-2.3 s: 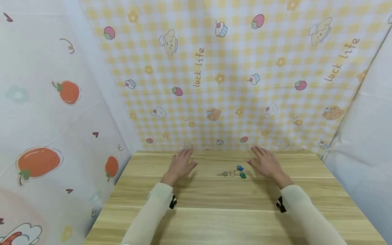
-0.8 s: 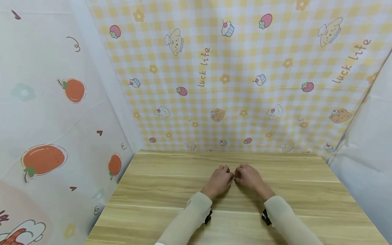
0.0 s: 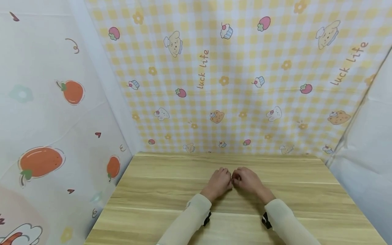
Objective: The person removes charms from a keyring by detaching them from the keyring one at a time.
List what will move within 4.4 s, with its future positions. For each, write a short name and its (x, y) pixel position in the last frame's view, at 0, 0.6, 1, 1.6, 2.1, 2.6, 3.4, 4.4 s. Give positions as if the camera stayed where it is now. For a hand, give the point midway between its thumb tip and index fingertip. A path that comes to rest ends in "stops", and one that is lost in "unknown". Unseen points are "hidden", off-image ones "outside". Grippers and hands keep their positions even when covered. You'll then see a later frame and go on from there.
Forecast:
green charm with small ring: hidden (236, 180) (233, 178) (231, 177) (232, 178) (226, 180) stops
left hand: (227, 183) (226, 177) (227, 173) (227, 170) (227, 170) (227, 170) (225, 170) (226, 173)
right hand: (232, 182) (232, 174) (232, 171) (231, 168) (229, 169) (227, 170) (229, 174) (227, 175)

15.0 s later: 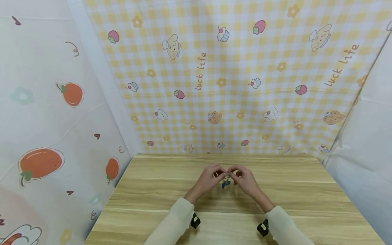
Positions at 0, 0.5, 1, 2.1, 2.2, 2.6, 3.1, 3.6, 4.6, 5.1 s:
green charm with small ring: (227, 182) (228, 179) (232, 175) (249, 174) (250, 174) (254, 175) (257, 175) stops
left hand: (225, 176) (224, 175) (221, 174) stops
right hand: (226, 174) (230, 173) (234, 169) (251, 168) (253, 168) (259, 168) (265, 171) (270, 174) (267, 173) (240, 172)

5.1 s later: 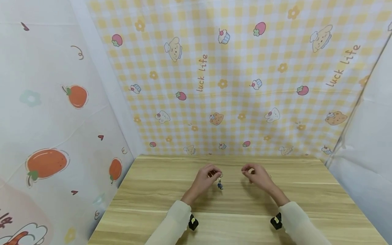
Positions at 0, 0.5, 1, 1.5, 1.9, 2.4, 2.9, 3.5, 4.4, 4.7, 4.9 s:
right hand: (241, 173) (222, 178) (221, 177) (223, 175) (226, 176) (226, 179) stops

